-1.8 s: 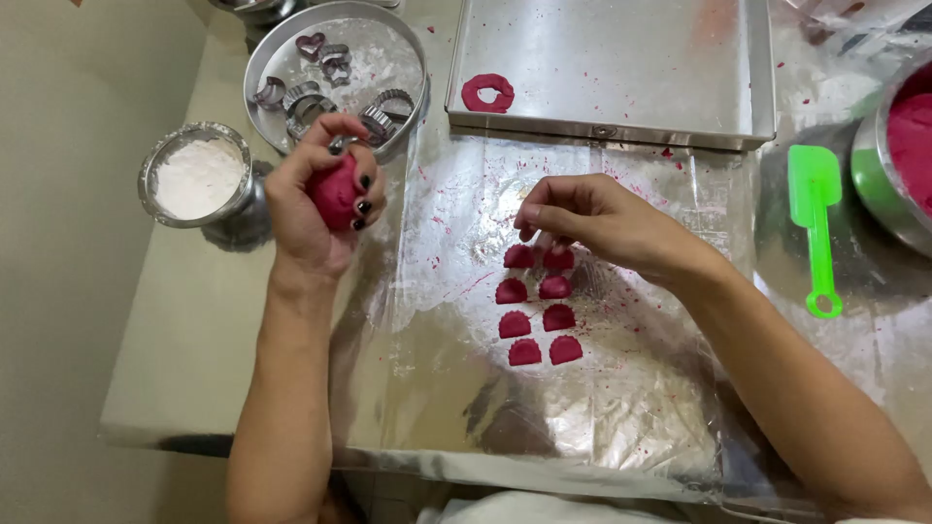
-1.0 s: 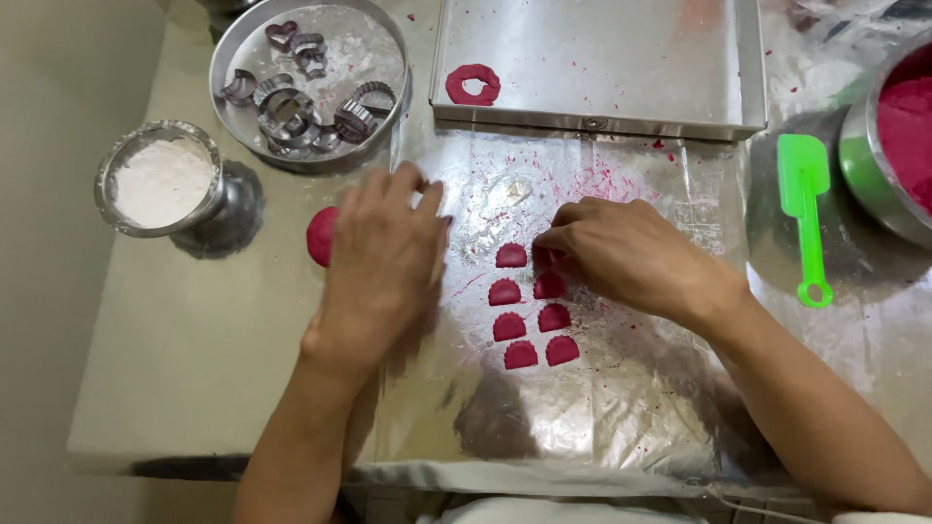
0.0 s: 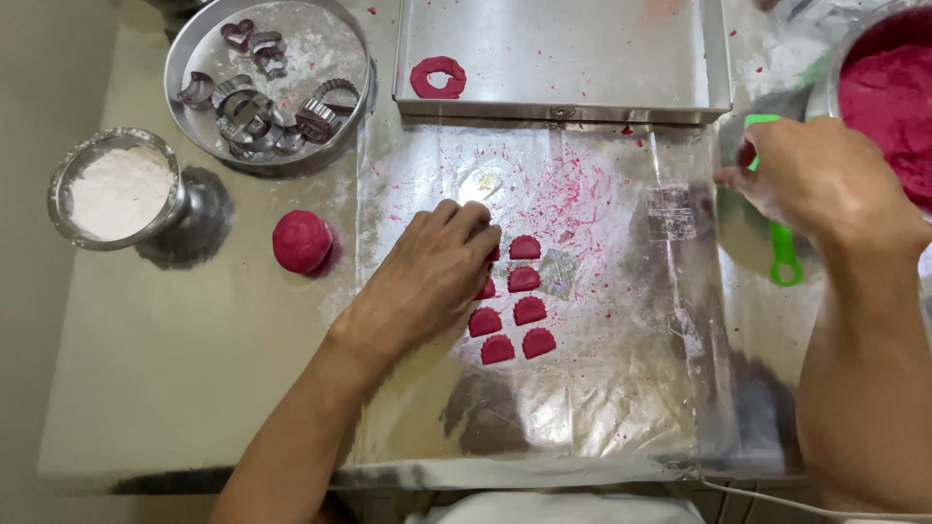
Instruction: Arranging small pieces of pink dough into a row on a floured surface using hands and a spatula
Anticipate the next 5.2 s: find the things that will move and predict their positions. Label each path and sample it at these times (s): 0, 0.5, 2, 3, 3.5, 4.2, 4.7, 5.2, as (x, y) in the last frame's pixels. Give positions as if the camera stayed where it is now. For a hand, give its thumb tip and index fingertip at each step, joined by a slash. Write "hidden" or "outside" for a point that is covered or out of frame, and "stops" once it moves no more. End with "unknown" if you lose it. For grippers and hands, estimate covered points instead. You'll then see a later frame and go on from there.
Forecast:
green spatula: (778, 221) (805, 194) (640, 225) (636, 224) (636, 230) (622, 236) (630, 227) (621, 236)
left hand: (481, 261)/(490, 247) (483, 234)/(497, 225) (505, 246)/(509, 234) (512, 263)/(523, 241) (508, 262)/(524, 234) (504, 261)/(513, 237) (518, 258)/(525, 230) (510, 259)/(522, 242)
right hand: (721, 177)/(762, 182) (796, 226)/(784, 221) (628, 230)/(647, 243) (625, 225)/(641, 238) (623, 233)/(646, 248) (612, 238)/(617, 242) (620, 228)/(637, 238) (606, 233)/(619, 250)

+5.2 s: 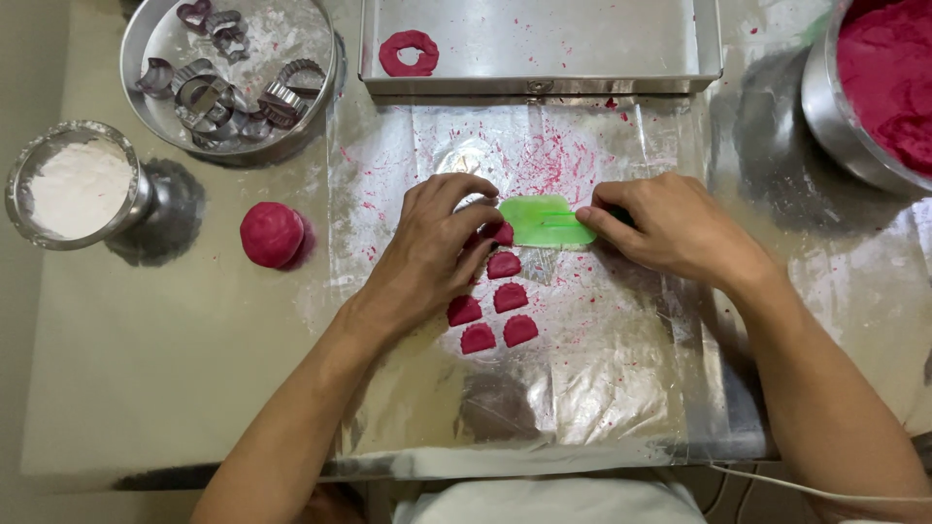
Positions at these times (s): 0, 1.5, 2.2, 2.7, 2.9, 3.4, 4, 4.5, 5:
green spatula: (578, 220) (569, 204) (551, 211) (550, 226) (543, 229) (544, 215) (561, 200) (572, 191) (580, 186)
scalloped pink dough piece: (498, 233) (425, 192) stops
scalloped pink dough piece: hidden (461, 237) (461, 237) (462, 236) (459, 234) (453, 231) (445, 227) (442, 207) (449, 189)
left hand: (488, 244)/(501, 226) (415, 191)/(429, 192) (459, 251)/(472, 231) (456, 249)/(471, 228) (455, 249)/(469, 226) (457, 236)/(473, 200) (444, 242)/(464, 216) (451, 214)/(456, 191) (446, 186)/(457, 162)
right hand: (588, 213)/(603, 231) (580, 199)/(591, 193) (567, 210)/(571, 203) (565, 221)/(571, 215) (556, 225)/(564, 219) (555, 215)/(558, 211) (578, 197)/(586, 196) (581, 192)/(600, 189) (587, 187)/(606, 185)

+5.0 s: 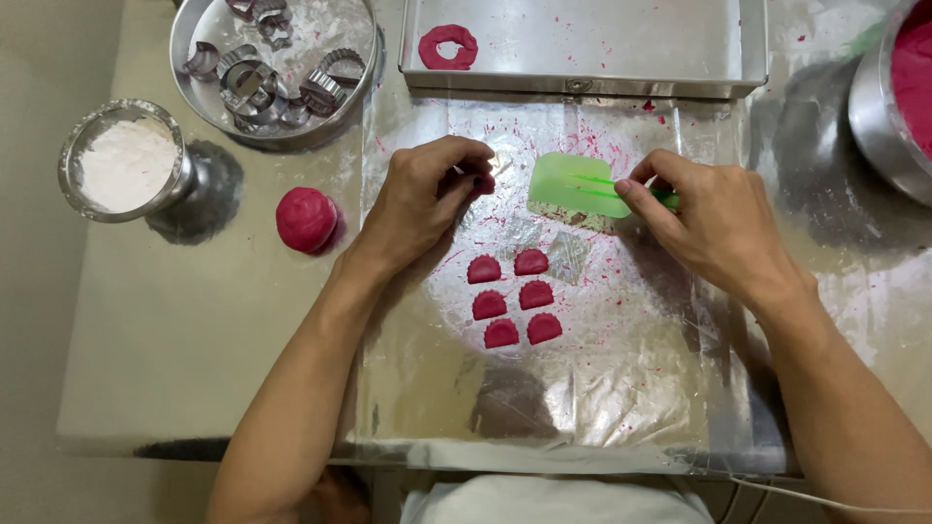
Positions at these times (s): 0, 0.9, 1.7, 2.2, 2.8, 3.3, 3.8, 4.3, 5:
green spatula: (612, 188) (620, 211) (615, 237) (607, 237) (629, 188) (618, 204) (598, 221) (571, 240) (564, 245)
scalloped pink dough piece: (530, 262) (530, 262) (530, 262) (529, 259) (500, 177) stops
left hand: (478, 181)/(491, 157) (472, 189)/(478, 166) (525, 274)/(533, 246) (526, 261)/(539, 246) (494, 181)/(505, 178) (504, 189)/(510, 182) (492, 187)/(496, 188) (478, 273)/(486, 256) (469, 284)/(477, 264)
right hand: (620, 189)/(638, 188) (629, 210)/(650, 212) (617, 239)/(640, 239) (609, 240)/(634, 244) (638, 190)/(657, 193) (629, 206)/(646, 205) (605, 221)/(614, 213) (584, 237)/(583, 232) (572, 238)/(575, 238)

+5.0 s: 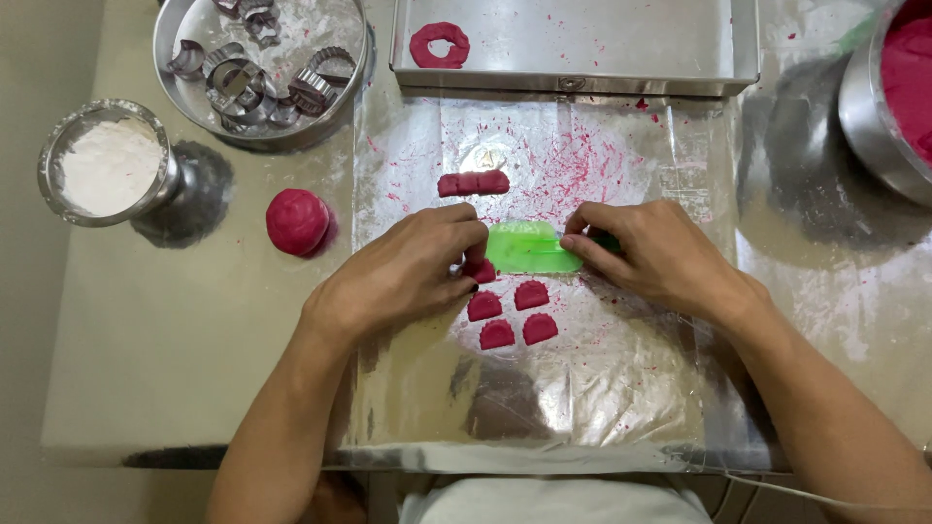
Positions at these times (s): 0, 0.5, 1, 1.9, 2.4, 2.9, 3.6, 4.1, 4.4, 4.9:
green spatula: (561, 246) (562, 246) (632, 183) (624, 224) (608, 249) (613, 255) (601, 269) (609, 203) (607, 184) (608, 183)
scalloped pink dough piece: (479, 269) (483, 270) (518, 179) stops
scalloped pink dough piece: (530, 294) (530, 294) (530, 294) (530, 294) (530, 294) (530, 294) (532, 296) (533, 209) (533, 180) (539, 181)
left hand: (465, 287)/(473, 266) (473, 277)/(482, 253) (519, 191)/(520, 182) (516, 188)/(519, 181) (513, 256)/(507, 247) (521, 299)/(518, 285) (525, 301)/(526, 273) (521, 219)/(541, 192) (519, 193)/(539, 174) (536, 193)/(540, 177)
right hand: (569, 238)/(571, 239) (572, 243)/(575, 241) (638, 182)/(651, 189) (629, 221)/(645, 220) (615, 254)/(615, 248) (616, 258)/(617, 254) (601, 271)/(612, 277) (615, 210)/(624, 207) (614, 190)/(628, 185) (613, 183)/(635, 184)

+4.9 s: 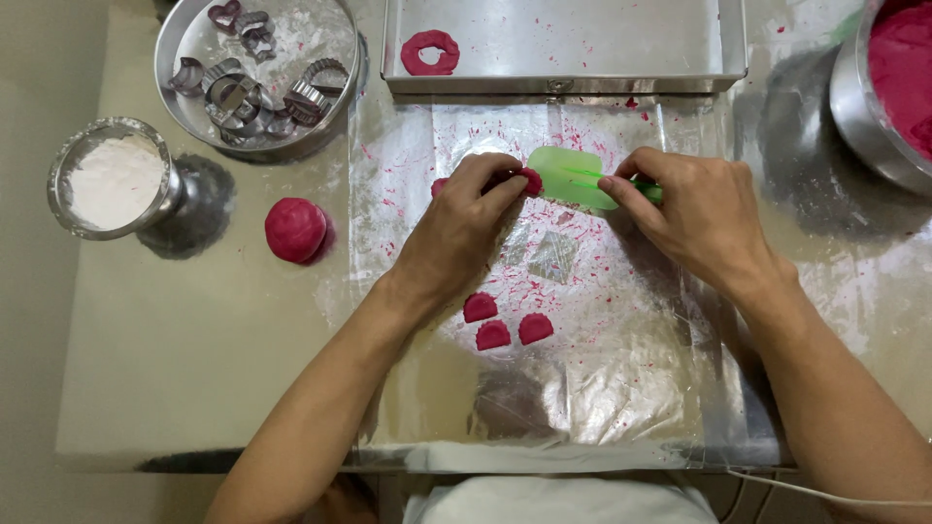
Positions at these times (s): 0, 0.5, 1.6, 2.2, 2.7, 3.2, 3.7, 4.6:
green spatula: (599, 182) (630, 168) (555, 268) (546, 274) (575, 225) (594, 250) stops
scalloped pink dough piece: (479, 307) (479, 307) (479, 307) (477, 303) (494, 241) (536, 221) (534, 206) (544, 184)
left hand: (526, 194)/(529, 178) (525, 199)/(528, 176) (452, 318)/(454, 302) (469, 316)/(454, 294) (488, 252)/(489, 241) (518, 225)/(531, 197) (520, 211)/(534, 186) (489, 199)/(504, 189)
right hand: (605, 182)/(627, 182) (634, 165)/(659, 167) (561, 266)/(573, 266) (550, 275)/(564, 273) (589, 226)/(595, 223) (557, 226)/(554, 192) (531, 214)/(526, 194) (546, 180)/(541, 171)

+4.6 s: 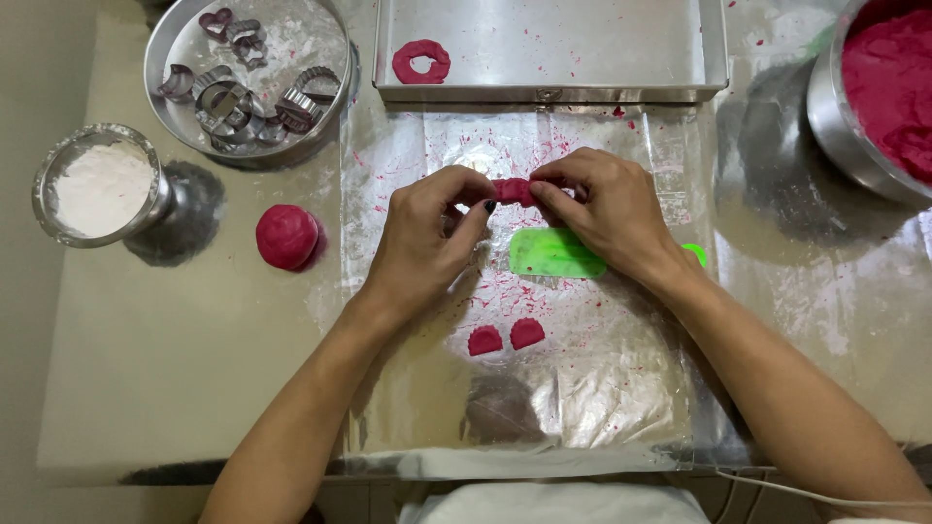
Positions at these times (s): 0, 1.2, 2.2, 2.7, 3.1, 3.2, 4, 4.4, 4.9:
green spatula: (587, 255) (587, 255) (634, 264) (622, 282) (613, 260) (606, 268) (598, 294) (593, 222) (592, 232)
scalloped pink dough piece: (526, 333) (526, 333) (526, 333) (526, 333) (526, 333) (526, 333) (524, 333) (502, 233) (503, 226)
left hand: (482, 205)/(497, 195) (485, 238)/(496, 228) (520, 267)/(523, 246) (513, 265)/(533, 243) (517, 272)/(532, 252) (514, 272)/(529, 252) (519, 357)/(496, 321) (511, 251)/(511, 214) (495, 226)/(505, 222)
right hand: (537, 187)/(533, 178) (549, 204)/(561, 202) (655, 260)/(665, 268) (638, 282)/(651, 279) (631, 261)/(630, 256) (621, 269)/(625, 262) (607, 292)/(614, 291) (616, 227)/(617, 219) (612, 234)/(633, 236)

